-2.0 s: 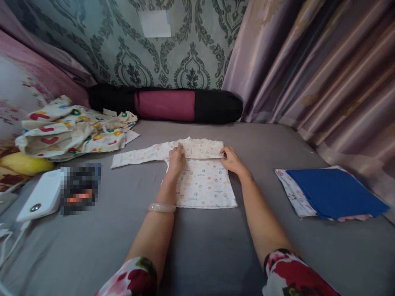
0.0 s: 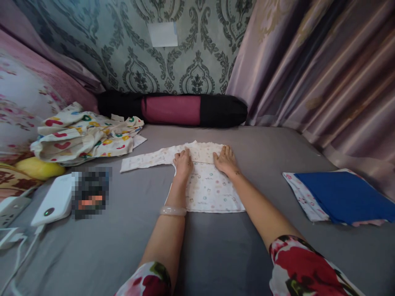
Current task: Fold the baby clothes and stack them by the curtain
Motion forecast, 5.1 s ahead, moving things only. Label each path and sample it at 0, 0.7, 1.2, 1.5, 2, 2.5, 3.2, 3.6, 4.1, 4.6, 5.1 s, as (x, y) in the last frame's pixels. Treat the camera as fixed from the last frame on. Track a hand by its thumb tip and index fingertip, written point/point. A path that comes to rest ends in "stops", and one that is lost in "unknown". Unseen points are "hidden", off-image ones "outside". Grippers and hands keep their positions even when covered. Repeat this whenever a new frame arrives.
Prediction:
left hand: (189, 159)/(190, 150) (181, 152)/(181, 148) (158, 153)/(159, 151) (140, 158)/(132, 159) (138, 161)/(128, 166) (137, 150)/(132, 151) (157, 130)/(160, 137) (197, 141)/(196, 141) (197, 150)/(200, 147) (192, 157)/(193, 149) (201, 155)/(204, 147)
right hand: (215, 153)/(225, 147) (198, 162)/(203, 152) (183, 160)/(188, 150) (179, 160)/(183, 151) (176, 156)/(176, 155) (176, 157)/(174, 151) (182, 151)/(179, 143) (214, 150)/(209, 152) (214, 148)/(213, 147) (223, 153)/(221, 149) (207, 156)/(204, 146)

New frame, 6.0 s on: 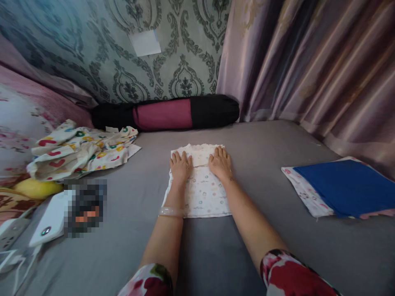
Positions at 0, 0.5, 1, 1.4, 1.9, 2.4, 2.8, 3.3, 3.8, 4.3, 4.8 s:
white printed long-sleeve baby shirt: (200, 179) (200, 179) (201, 177) (201, 177) (200, 179) (200, 181) (199, 184) (199, 186) (200, 183) (200, 181) (200, 165)
left hand: (190, 158)/(184, 152) (190, 158)/(184, 152) (178, 157)/(174, 154) (172, 172)/(168, 176) (168, 174)/(169, 170) (170, 180)/(164, 177) (168, 199)/(160, 190) (165, 209)/(169, 206) (163, 206)/(168, 198) (163, 199)/(167, 196) (168, 161)/(171, 161)
right hand: (212, 155)/(217, 148) (212, 155)/(218, 148) (223, 151)/(220, 152) (226, 169)/(227, 169) (232, 169)/(229, 165) (232, 176)/(234, 173) (236, 200)/(237, 194) (239, 208)/(234, 206) (240, 201)/(235, 196) (238, 196)/(233, 194) (229, 158)/(227, 158)

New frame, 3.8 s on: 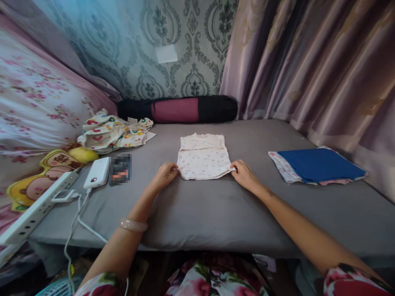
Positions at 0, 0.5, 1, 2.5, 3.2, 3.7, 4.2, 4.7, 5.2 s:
white printed long-sleeve baby shirt: (204, 157) (204, 154) (204, 146) (204, 143) stops
left hand: (176, 172)/(179, 168) (177, 164)/(179, 165) (179, 142)/(181, 143) (183, 139)/(181, 139) (199, 142)/(200, 137) (199, 142)/(197, 138) (192, 141)/(186, 139) (191, 141)/(184, 139) (195, 140)/(188, 137)
right hand: (234, 171)/(230, 168) (232, 167)/(228, 166) (227, 143)/(226, 144) (223, 138)/(226, 139) (200, 142)/(199, 137) (203, 142)/(205, 136) (210, 140)/(215, 136) (216, 139)/(221, 136) (211, 139)/(214, 135)

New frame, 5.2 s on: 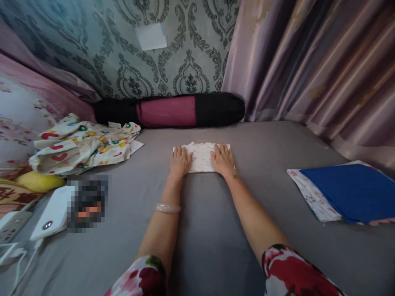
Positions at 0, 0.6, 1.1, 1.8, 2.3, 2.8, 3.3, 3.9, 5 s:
left hand: (191, 153)/(184, 147) (192, 153)/(185, 148) (196, 156)/(190, 150) (200, 156)/(198, 151) (174, 152)/(175, 147) (166, 152)/(167, 150) (163, 152)/(166, 151) (157, 150)/(158, 149) (174, 147)/(175, 146)
right hand: (212, 152)/(216, 144) (210, 152)/(214, 144) (207, 154)/(209, 147) (202, 156)/(202, 149) (190, 154)/(195, 146) (186, 154)/(191, 145) (180, 156)/(185, 148) (168, 158)/(172, 150) (185, 152)/(188, 145)

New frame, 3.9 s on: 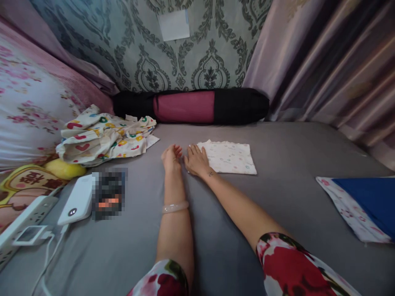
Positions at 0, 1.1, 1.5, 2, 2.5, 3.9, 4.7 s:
left hand: (174, 146)/(175, 146) (192, 144)/(193, 143) (196, 145)/(197, 144) (202, 147)/(204, 147) (203, 147)/(205, 147) (214, 154)/(208, 147) (203, 146)/(203, 143)
right hand: (185, 156)/(188, 147) (202, 150)/(204, 143) (204, 149)/(206, 143) (211, 152)/(214, 144) (219, 153)/(220, 145) (233, 152)/(234, 145) (240, 149)/(238, 146)

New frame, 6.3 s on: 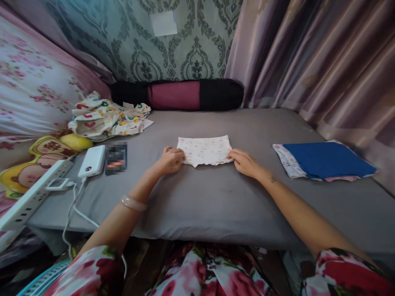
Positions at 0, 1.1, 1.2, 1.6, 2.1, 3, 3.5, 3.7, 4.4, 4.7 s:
left hand: (178, 162)/(186, 161) (203, 147)/(200, 140) (202, 146)/(199, 140) (195, 145)/(187, 140) (193, 144)/(186, 139) (196, 146)/(191, 140) (188, 139)/(189, 137) (176, 135)/(179, 135) (163, 137)/(168, 136) (163, 138)/(167, 136)
right hand: (237, 160)/(226, 160) (205, 148)/(203, 141) (207, 147)/(206, 140) (215, 145)/(219, 139) (217, 144)/(221, 138) (209, 145)/(211, 138) (208, 146)/(209, 140) (200, 145)/(203, 139) (187, 146)/(192, 139) unknown

